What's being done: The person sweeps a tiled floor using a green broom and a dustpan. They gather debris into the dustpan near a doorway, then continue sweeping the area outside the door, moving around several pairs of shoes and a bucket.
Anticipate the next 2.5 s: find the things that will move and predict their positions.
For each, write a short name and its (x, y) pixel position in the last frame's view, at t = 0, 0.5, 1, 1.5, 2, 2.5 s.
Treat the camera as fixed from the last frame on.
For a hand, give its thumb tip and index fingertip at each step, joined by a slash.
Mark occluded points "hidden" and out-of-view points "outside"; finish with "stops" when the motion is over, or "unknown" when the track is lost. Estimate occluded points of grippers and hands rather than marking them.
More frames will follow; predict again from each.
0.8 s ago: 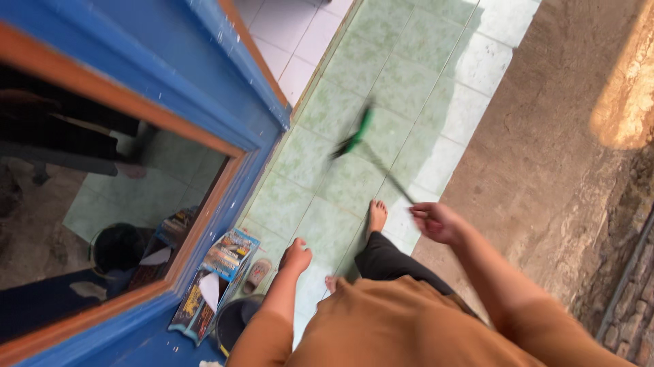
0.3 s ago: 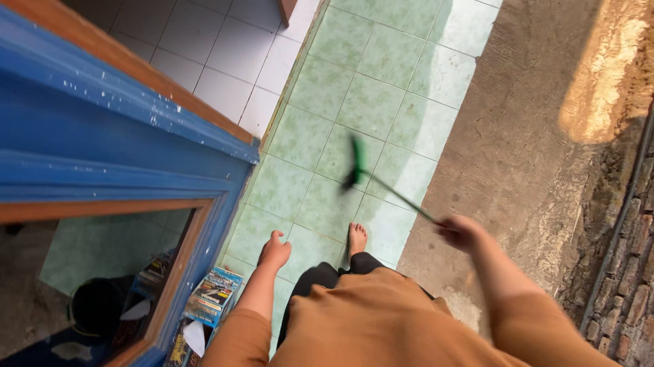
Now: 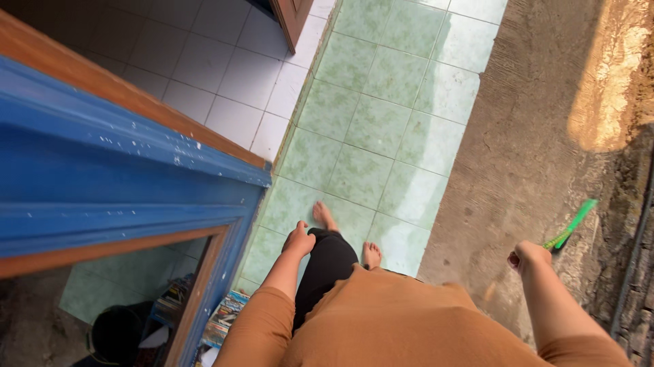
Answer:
green broom: (565, 233) (269, 104) (291, 60) (480, 87) (348, 62) (606, 101)
left hand: (309, 238)/(303, 226) (275, 163)/(270, 157) (257, 140)/(253, 135) (277, 123)/(273, 117) (324, 97)/(323, 91) (350, 79)/(343, 68)
right hand: (510, 247)/(511, 250) (322, 145)/(329, 148) (337, 90)/(341, 91) (445, 131)/(442, 136) (401, 100)/(401, 104) (544, 126)/(536, 132)

